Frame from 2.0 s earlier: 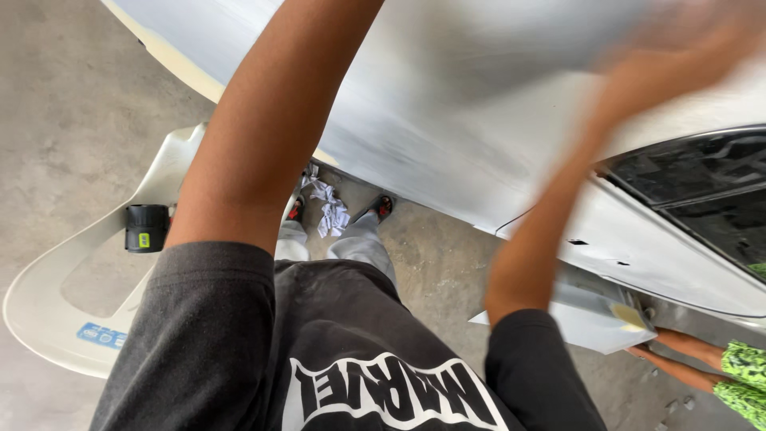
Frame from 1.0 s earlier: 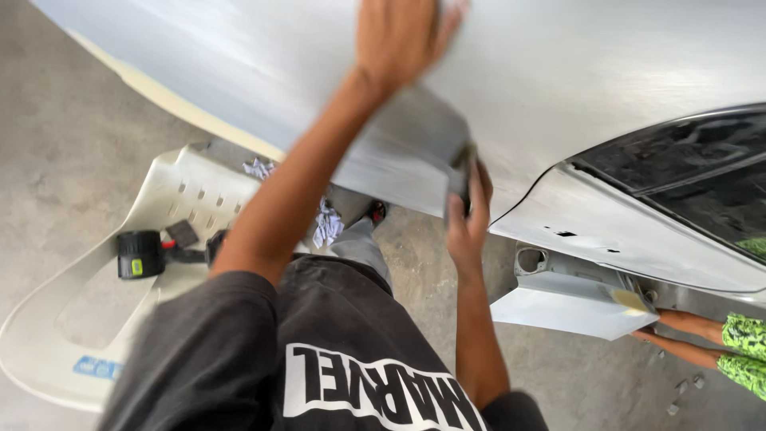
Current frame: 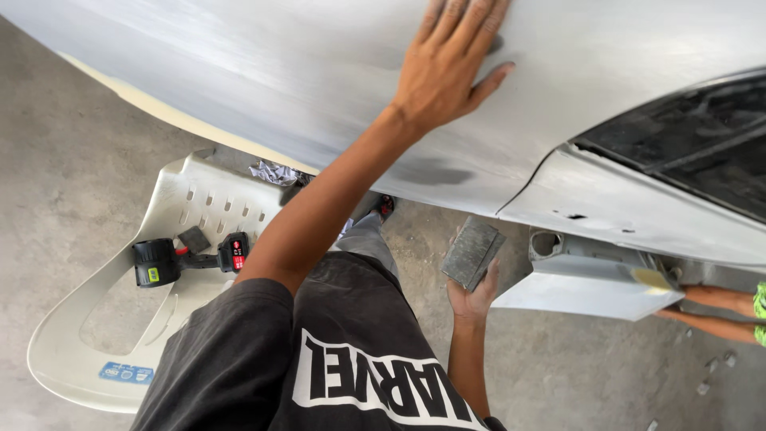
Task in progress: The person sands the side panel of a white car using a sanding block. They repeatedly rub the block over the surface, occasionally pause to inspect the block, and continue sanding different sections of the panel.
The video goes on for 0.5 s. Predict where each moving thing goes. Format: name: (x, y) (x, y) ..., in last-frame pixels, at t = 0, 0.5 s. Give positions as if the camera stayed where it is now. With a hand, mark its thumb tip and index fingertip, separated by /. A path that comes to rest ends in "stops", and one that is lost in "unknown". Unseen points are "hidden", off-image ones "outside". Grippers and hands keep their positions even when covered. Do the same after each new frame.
left hand: (505, 60)/outside outside
right hand: (498, 260)/(482, 228) (495, 268)/(476, 247)

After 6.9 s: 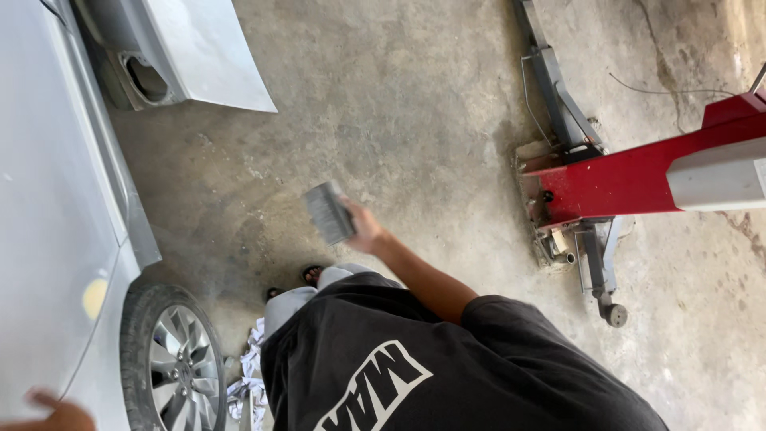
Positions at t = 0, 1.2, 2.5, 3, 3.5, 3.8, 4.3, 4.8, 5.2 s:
gray sandpaper-wrapped sanding block: (329, 213) (10, 191) outside outside outside outside outside outside outside
left hand: (38, 353)/(29, 347) (73, 199)/outside outside outside outside outside outside outside outside
right hand: (341, 196)/(316, 203) (25, 150)/outside outside outside outside outside outside outside outside

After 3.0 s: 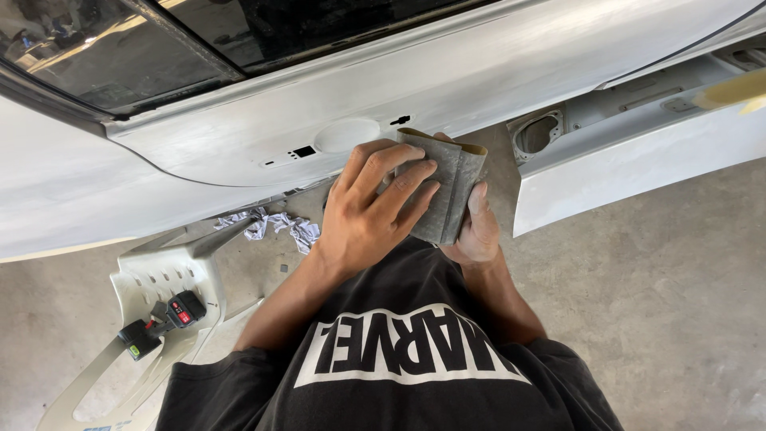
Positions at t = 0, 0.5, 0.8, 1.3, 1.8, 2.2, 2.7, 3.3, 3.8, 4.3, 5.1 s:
gray sandpaper-wrapped sanding block: (439, 187) (441, 184) (442, 183) (440, 180) (443, 180) (452, 188) (477, 182) (462, 184) (453, 181) (443, 183) (443, 182)
left hand: (431, 186)/(429, 164) (429, 186)/(433, 164) (430, 185)/(434, 165) (434, 185)/(442, 158) (432, 184)/(439, 162) (443, 191)/(447, 170) (473, 231)/(477, 171) (472, 250)/(449, 148) (467, 237)/(450, 147) (460, 237)/(440, 154) (460, 225)/(436, 169)
right hand: (486, 183)/(440, 146) (484, 185)/(442, 142) (484, 187)/(444, 142) (473, 197)/(444, 142) (463, 203)/(448, 144) (490, 191)/(452, 144) (520, 178)/(479, 141) (508, 171)/(461, 148) (495, 167)/(451, 147) (487, 169)/(443, 155) (480, 166)/(438, 158)

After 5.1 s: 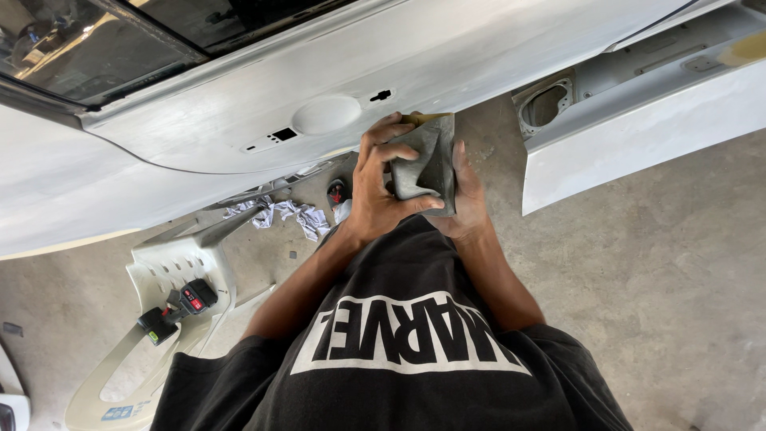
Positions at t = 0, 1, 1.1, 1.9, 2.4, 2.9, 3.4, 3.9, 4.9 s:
gray sandpaper-wrapped sanding block: (424, 163) (440, 141) (440, 141) (444, 133) (453, 114) outside hidden hidden hidden
left hand: (442, 208)/(414, 150) (453, 178)/(430, 108) (455, 175)/(438, 114) (462, 161)/(457, 99) (471, 180)/(454, 99) (388, 202)/(391, 90) unknown
right hand: (464, 144)/(419, 138) (485, 124)/(435, 113) (486, 122)/(434, 113) (489, 122)/(440, 107) (493, 101)/(445, 76) outside unknown

